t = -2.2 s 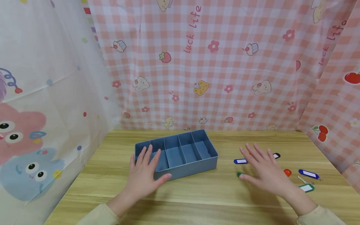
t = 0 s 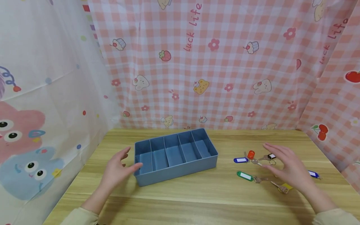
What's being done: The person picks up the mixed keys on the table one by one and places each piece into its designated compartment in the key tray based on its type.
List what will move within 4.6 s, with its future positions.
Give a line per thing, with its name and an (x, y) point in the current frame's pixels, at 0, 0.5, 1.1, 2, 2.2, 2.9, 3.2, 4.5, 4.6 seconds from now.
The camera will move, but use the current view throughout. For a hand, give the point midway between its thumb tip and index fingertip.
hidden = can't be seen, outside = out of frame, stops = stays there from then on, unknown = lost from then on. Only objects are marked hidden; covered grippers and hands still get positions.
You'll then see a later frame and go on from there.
blue five-compartment tray: (175, 156) (175, 156) (175, 156) (176, 157) (178, 158) (183, 161) (186, 162) (193, 163) (194, 163)
left hand: (137, 153) (135, 153) (136, 155) (138, 157) (139, 157) (144, 156) (147, 156) (153, 155) (153, 155)
right hand: (256, 154) (265, 154) (273, 156) (284, 160) (288, 160) (296, 163) (297, 165) (308, 171) (308, 170)

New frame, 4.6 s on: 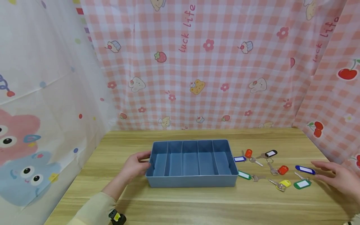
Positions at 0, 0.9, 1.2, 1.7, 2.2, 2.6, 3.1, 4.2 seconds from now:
key with blue tag: (305, 169) (305, 169) (305, 169) (306, 170) (305, 170) (305, 167) (303, 166) (281, 160)
right hand: (305, 167) (308, 169) (307, 169) (307, 169) (308, 167) (308, 165) (306, 160) (278, 153)

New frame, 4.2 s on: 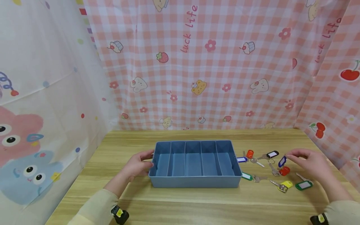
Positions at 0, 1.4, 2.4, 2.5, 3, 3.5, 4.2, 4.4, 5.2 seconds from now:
key with blue tag: (283, 161) (250, 152) (224, 150) (222, 150) (205, 152) (192, 154) (175, 153) (172, 150) (165, 147)
right hand: (280, 154) (248, 144) (223, 141) (220, 142) (204, 144) (190, 146) (174, 144) (170, 142) (164, 139)

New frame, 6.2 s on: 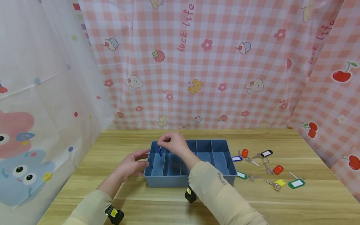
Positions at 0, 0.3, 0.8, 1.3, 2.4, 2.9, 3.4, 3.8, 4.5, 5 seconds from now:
key with blue tag: (160, 150) (160, 162) stops
right hand: (158, 142) (157, 140) (153, 142) (156, 144) (170, 152) (185, 151) (201, 151) (218, 148) (230, 149) (235, 150)

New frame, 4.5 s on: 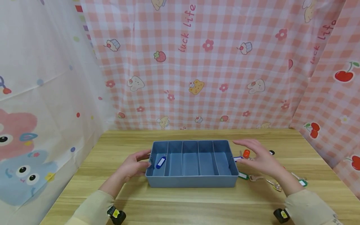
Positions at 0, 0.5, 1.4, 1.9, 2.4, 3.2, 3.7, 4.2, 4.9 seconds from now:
right hand: (232, 149) (237, 151) (253, 156) (264, 158) (276, 161) (289, 170) (293, 174) (294, 176) (294, 177)

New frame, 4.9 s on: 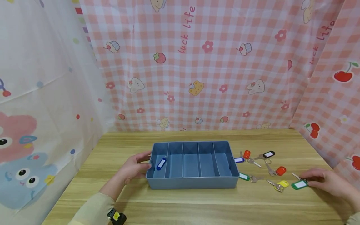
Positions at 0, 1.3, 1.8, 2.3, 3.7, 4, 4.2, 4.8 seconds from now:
key with green tag: (300, 184) (299, 180) (296, 177) (291, 168) (256, 155) (248, 152) (242, 150) (225, 147)
right hand: (295, 177) (298, 172) (294, 166) (288, 160) (254, 148) (246, 145) (240, 142) (223, 139)

